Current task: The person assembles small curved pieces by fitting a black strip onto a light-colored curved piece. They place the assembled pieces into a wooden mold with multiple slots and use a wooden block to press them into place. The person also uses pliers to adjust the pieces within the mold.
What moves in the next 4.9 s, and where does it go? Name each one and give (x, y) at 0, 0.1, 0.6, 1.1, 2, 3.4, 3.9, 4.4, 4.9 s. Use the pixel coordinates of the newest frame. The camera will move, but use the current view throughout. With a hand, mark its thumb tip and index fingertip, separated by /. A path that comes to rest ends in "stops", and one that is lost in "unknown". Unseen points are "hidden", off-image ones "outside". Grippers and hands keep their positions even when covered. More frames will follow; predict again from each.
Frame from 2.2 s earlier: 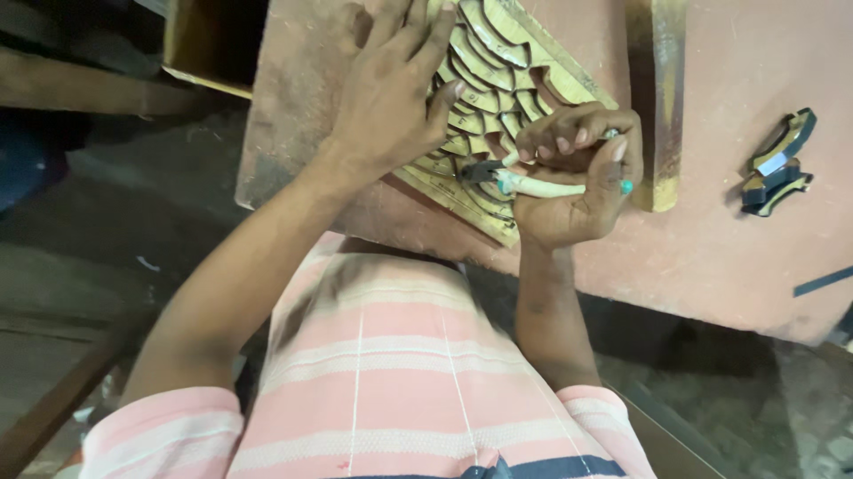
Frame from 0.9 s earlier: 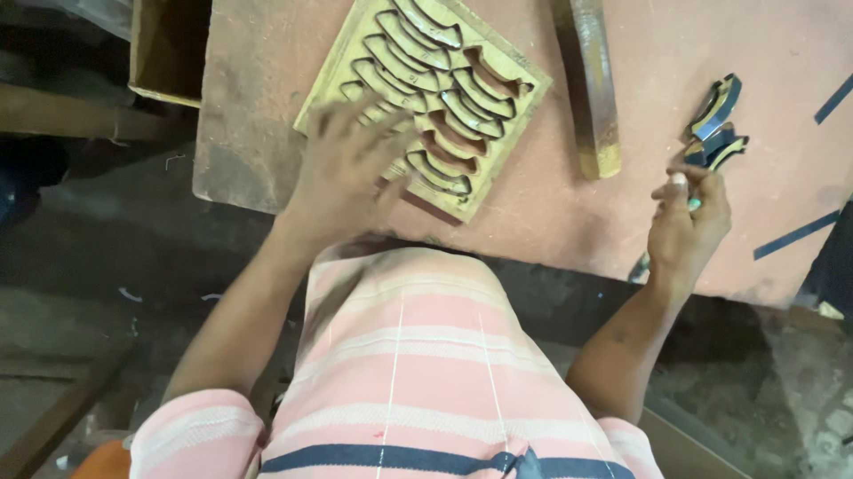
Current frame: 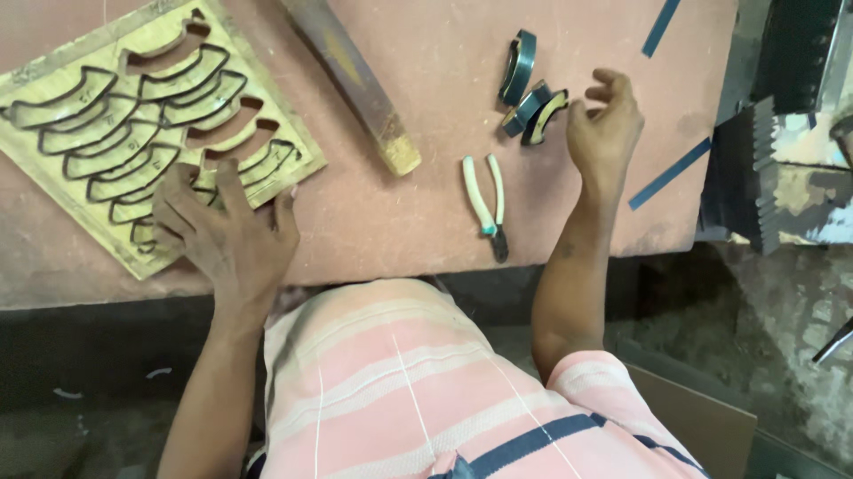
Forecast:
wooden mold with curved slots: (160, 140) (167, 136) (192, 134) (206, 137) stops
curved black strip: (542, 117) (542, 117) (558, 122) (364, 240) (336, 231) (285, 223) (215, 180) (183, 180) (196, 179)
light curved wooden piece: (548, 117) (548, 117) (567, 126) (371, 251) (350, 245) (377, 208) (372, 231) stops
left hand: (285, 194)/(229, 169) (291, 194)/(236, 173) (320, 200)/(273, 165) (375, 252)/(373, 224) (348, 261)/(354, 225) (333, 246)/(326, 236) (214, 194)/(191, 166) (243, 177)/(233, 129) (231, 178)/(237, 161)
right hand: (581, 98)/(599, 71) (566, 119)/(596, 75) (542, 132)/(589, 76) (381, 259)/(377, 230) (365, 243)/(376, 214) (388, 226)/(385, 199) (326, 155)/(295, 137) (304, 145)/(262, 129) (306, 150)/(269, 136)

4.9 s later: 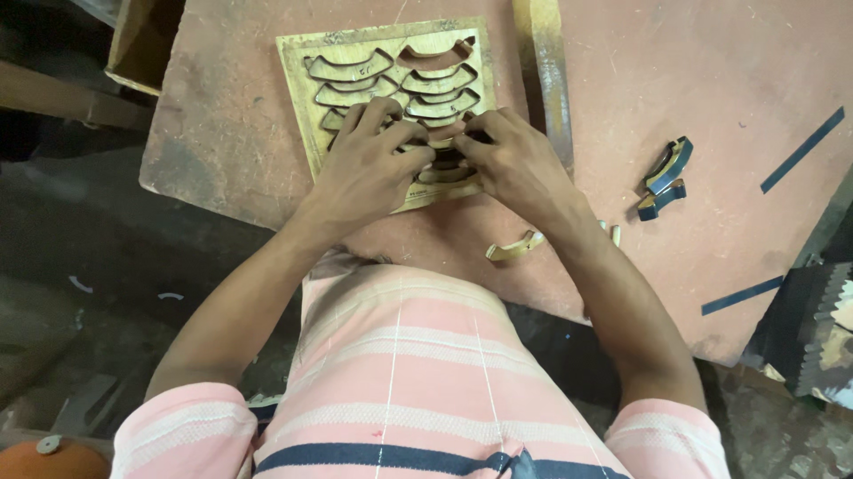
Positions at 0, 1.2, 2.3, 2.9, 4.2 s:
long wooden block: (546, 82) (529, 180) (513, 165) (628, 172) (620, 101)
curved black strip: (444, 157) (450, 153) (450, 154) (452, 148) (467, 152)
left hand: (416, 162)/(430, 151) (410, 166)/(418, 153) (405, 163)/(413, 156) (398, 164)/(408, 159) (469, 140)/(480, 52)
right hand: (477, 163)/(457, 140) (521, 231)/(567, 171) (521, 235)/(538, 176) (571, 231)/(637, 187) (505, 252)/(511, 232)

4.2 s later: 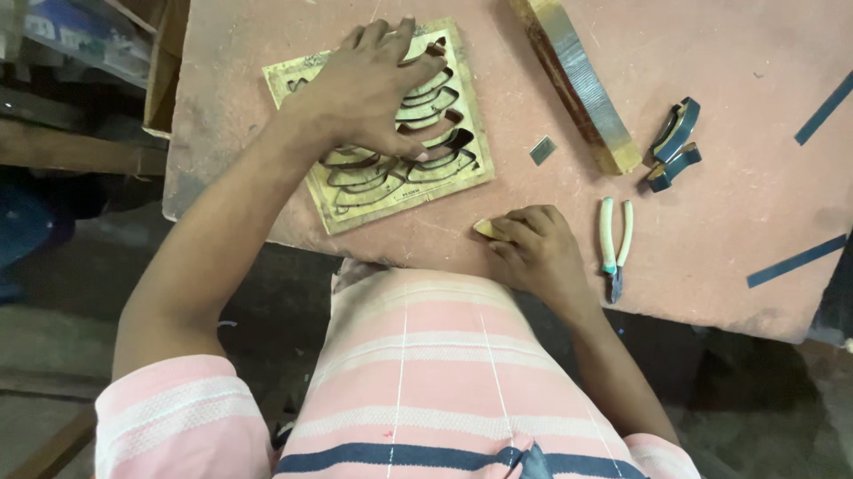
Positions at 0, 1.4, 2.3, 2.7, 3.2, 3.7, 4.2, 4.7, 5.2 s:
wooden mold with curved slots: (380, 126) (386, 129) (373, 123) (375, 134) (365, 138) (370, 143) (365, 137) stops
long wooden block: (576, 77) (576, 77) (582, 74) (722, 69) (608, 73) (518, 120) (654, 104) outside (775, 45)
light curved wooden piece: (489, 229) (441, 162) (436, 147) stops
left hand: (440, 139)/(438, 56) (445, 152)/(441, 77) (418, 161)/(434, 131) (420, 157)/(421, 144) (416, 165)/(426, 140) (305, 162)/(272, 142) (310, 156)/(287, 136) stops
right hand: (495, 245)/(498, 224) (441, 166)/(439, 154) (594, 74)/(585, 89) outside/(778, 7) (593, 72)/(624, 29) (478, 137)/(485, 114) (581, 107)/(599, 66) (713, 71)/(757, 8) (757, 80)/(784, 37)

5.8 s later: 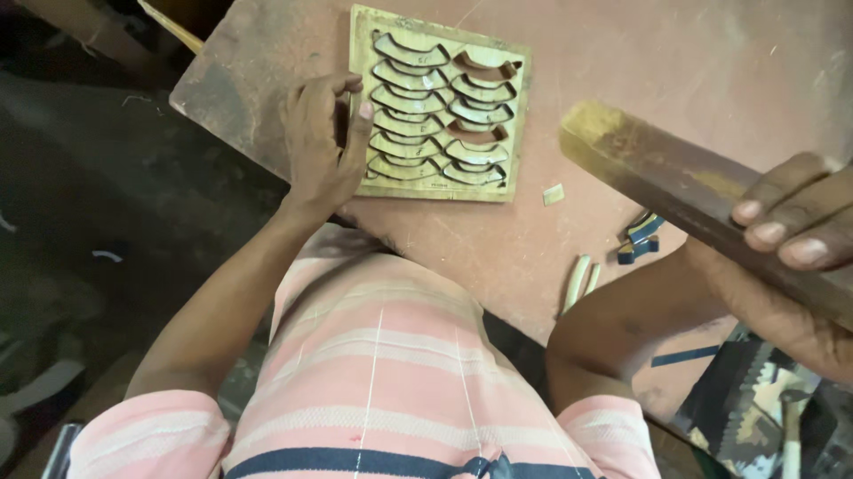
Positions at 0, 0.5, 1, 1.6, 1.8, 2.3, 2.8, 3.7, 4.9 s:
wooden mold with curved slots: (437, 109) (448, 105) (445, 113) (473, 96) (468, 99) (438, 65) (416, 74) (430, 64) (420, 106)
long wooden block: (720, 206) (678, 154) (606, 107) (583, 136) stops
small rectangular metal plate: (553, 194) (553, 194) (553, 194) (560, 196) (539, 204) (397, 120) (367, 68) (345, 57) (339, 95)
left hand: (365, 108)/(354, 84) (360, 101)/(355, 78) (363, 102)/(367, 92) (465, 156)/(480, 135) (483, 197)/(504, 176) (389, 121)/(399, 110) (361, 76)/(367, 52) (338, 59)/(346, 37) (334, 97)/(338, 82)
right hand: (801, 228)/(821, 187) (697, 156)/(691, 127) (600, 68)/(631, 72) (550, 205)/(575, 198) (541, 206)/(551, 201) (489, 187)/(525, 156) (468, 196)/(505, 160) (450, 149)/(501, 105) (544, 183)/(533, 183)

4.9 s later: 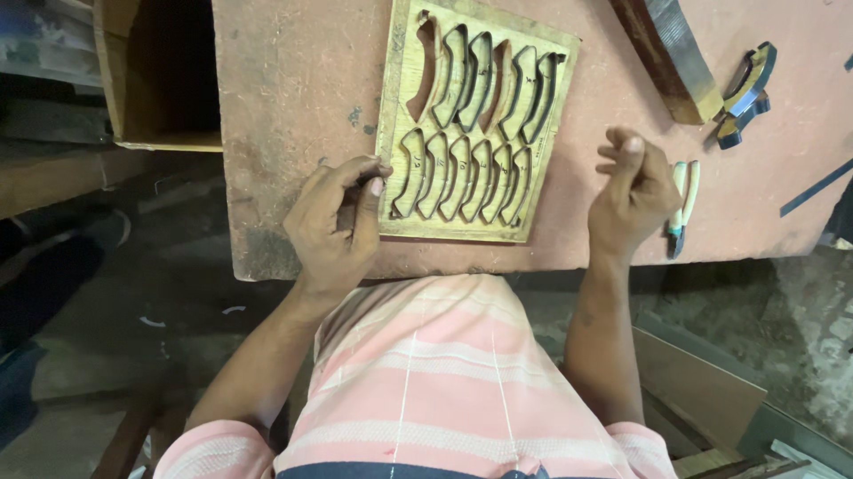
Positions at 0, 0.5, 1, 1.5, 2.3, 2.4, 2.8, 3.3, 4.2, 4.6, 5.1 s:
wooden mold with curved slots: (473, 122) (473, 122) (473, 122) (473, 122) (473, 122) (473, 122) (473, 122) (473, 122) (445, 154) (436, 117) (450, 115)
long wooden block: (666, 47) (666, 47) (666, 47) (676, 79) (639, 180) (624, 174) (693, 187) (646, 174) outside hidden hidden
small rectangular metal plate: (378, 170) (390, 180) (506, 190) (528, 159) (525, 158) (530, 162) (546, 120) (560, 132) (708, 166) stops
left hand: (376, 178)/(373, 162) (378, 181)/(373, 164) (480, 181)/(481, 171) (508, 134)/(503, 135) (507, 136)/(488, 132) (511, 136)/(494, 137) (522, 106)/(514, 83) (533, 101)/(524, 84) (578, 211)/(585, 162) (459, 237)/(481, 206) (448, 235)/(374, 206)
right hand: (635, 140)/(617, 135) (611, 173)/(610, 167) (638, 159)/(680, 139) (677, 120)/(661, 114) (593, 230)/(624, 183) (576, 229)/(609, 186) (610, 222)/(624, 199) (605, 199)/(631, 161) (688, 193)/(721, 166) outside outside

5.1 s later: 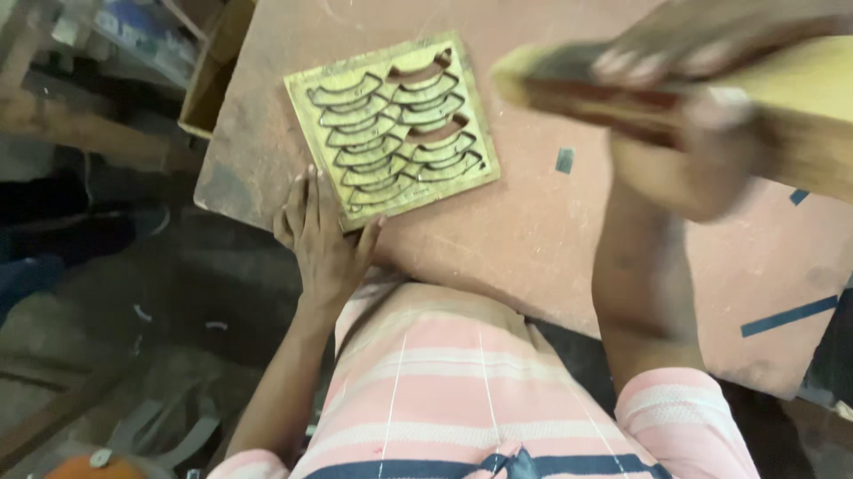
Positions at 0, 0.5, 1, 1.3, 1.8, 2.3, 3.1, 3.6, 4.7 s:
wooden mold with curved slots: (393, 130) (421, 151) (410, 152) (405, 151) (402, 151) (423, 162) (452, 178) (456, 180) (478, 181)
white-handled pliers: (600, 267) (600, 267) (580, 276) (584, 257) (538, 183) (515, 201) (514, 122) (503, 127) (585, 162)
long wooden block: hidden (607, 109) (584, 112) stops
left hand: (380, 223)/(320, 177) (361, 203)/(353, 140) (333, 167)/(355, 111) (410, 183)/(417, 157) (456, 226)/(471, 209) unknown
right hand: (671, 109)/(666, 84) (602, 77)/(622, 67) (593, 261)/(628, 242) (575, 267)/(598, 245) (536, 186)/(550, 139) (611, 183)/(591, 175) (611, 201)/(583, 169) (594, 179)/(557, 187) (596, 217)/(586, 192)

